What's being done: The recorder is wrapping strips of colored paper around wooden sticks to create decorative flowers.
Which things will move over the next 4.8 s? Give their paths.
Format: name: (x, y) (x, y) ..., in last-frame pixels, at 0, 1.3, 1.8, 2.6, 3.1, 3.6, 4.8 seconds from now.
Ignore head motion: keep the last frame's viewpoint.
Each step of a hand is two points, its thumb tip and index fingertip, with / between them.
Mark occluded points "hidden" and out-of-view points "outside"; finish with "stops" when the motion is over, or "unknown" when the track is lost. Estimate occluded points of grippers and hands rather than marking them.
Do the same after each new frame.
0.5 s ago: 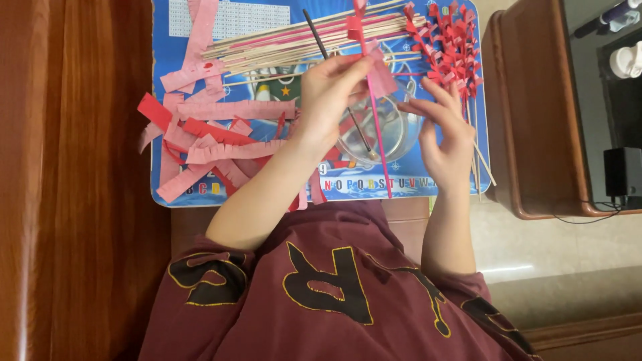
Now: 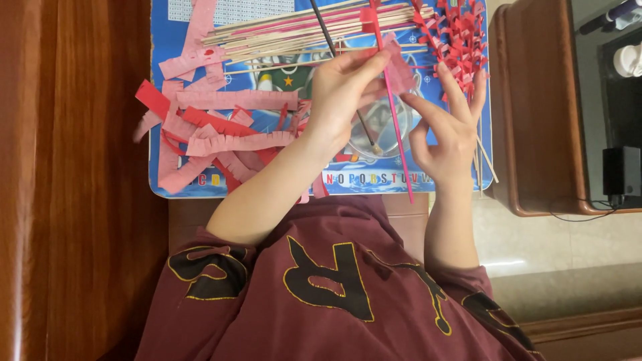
pink stick with red paper petals: (387, 82) (426, 86) (422, 79) (440, 95) (434, 96) (430, 94) (405, 68)
left hand: (382, 57)/(388, 50) (417, 103)/(432, 91) (416, 94)/(426, 81) (433, 120)/(425, 110) (435, 122)/(424, 108) (436, 119)/(412, 110) (412, 85)/(401, 60)
right hand: (425, 120)/(406, 95) (436, 128)/(418, 117) (480, 123)/(453, 108) (478, 128)/(460, 101) (481, 129)/(459, 104) (483, 129)/(454, 101) (399, 129)/(407, 116)

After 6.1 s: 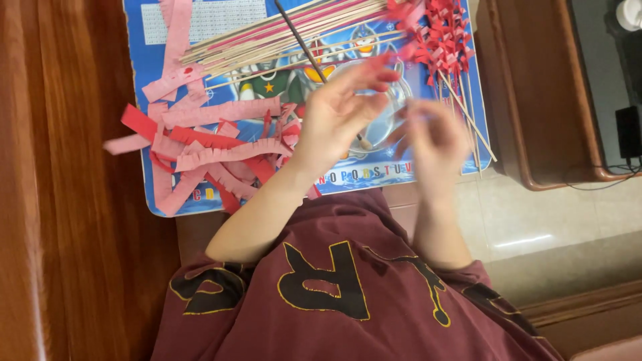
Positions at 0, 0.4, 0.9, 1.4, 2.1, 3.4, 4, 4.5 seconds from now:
pink stick with red paper petals: (414, 68) (471, 64) stops
left hand: (380, 95)/(385, 61) (343, 72)/(355, 55) (345, 75)/(359, 59) (278, 62)/(285, 44) (258, 62)/(256, 56) (248, 56)/(251, 44) (156, 29)/(150, 8) (267, 65)/(268, 49)
right hand: (413, 111)/(415, 104) (479, 85)/(483, 79) (477, 89)/(479, 86) (495, 87)/(494, 81) (446, 53)/(441, 43) (452, 56)/(451, 44) (430, 66)/(431, 55) (395, 92)/(393, 69)

